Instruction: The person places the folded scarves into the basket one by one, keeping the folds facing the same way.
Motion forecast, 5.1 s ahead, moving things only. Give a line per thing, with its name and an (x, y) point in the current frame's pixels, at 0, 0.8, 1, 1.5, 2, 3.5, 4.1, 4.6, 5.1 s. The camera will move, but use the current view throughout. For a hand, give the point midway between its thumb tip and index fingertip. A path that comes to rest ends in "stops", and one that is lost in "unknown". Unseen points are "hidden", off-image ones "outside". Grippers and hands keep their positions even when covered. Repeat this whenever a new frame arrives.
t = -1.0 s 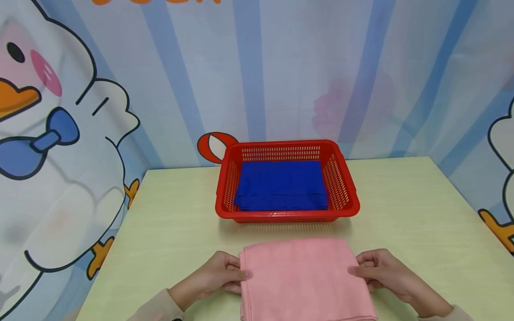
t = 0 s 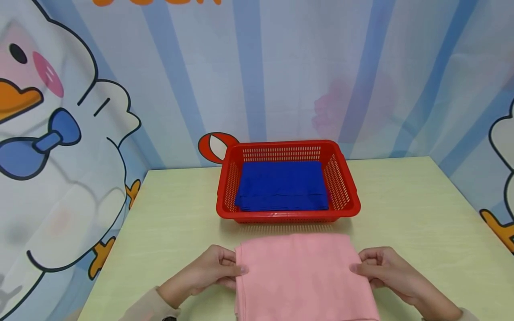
folded pink scarf: (302, 278) (301, 271) (299, 268) (298, 262) (297, 254) (295, 227) (294, 217) (291, 206) (289, 197)
left hand: (249, 261) (244, 251) (244, 248) (242, 241) (240, 232) (238, 206) (238, 196) (238, 186) (236, 178)
right hand: (342, 259) (343, 251) (343, 249) (343, 243) (344, 235) (341, 209) (338, 200) (334, 191) (330, 183)

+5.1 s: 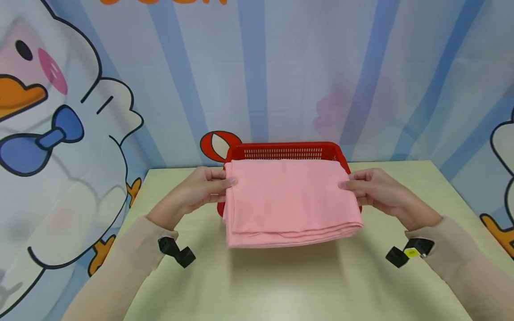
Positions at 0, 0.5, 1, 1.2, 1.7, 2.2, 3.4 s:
folded pink scarf: (291, 198) (289, 186) (287, 178) (286, 175) (283, 169) (284, 169) (285, 174)
left hand: (238, 178) (237, 168) (239, 161) (239, 158) (239, 153) (241, 153) (245, 157)
right hand: (332, 185) (329, 175) (326, 167) (324, 164) (319, 160) (318, 161) (315, 164)

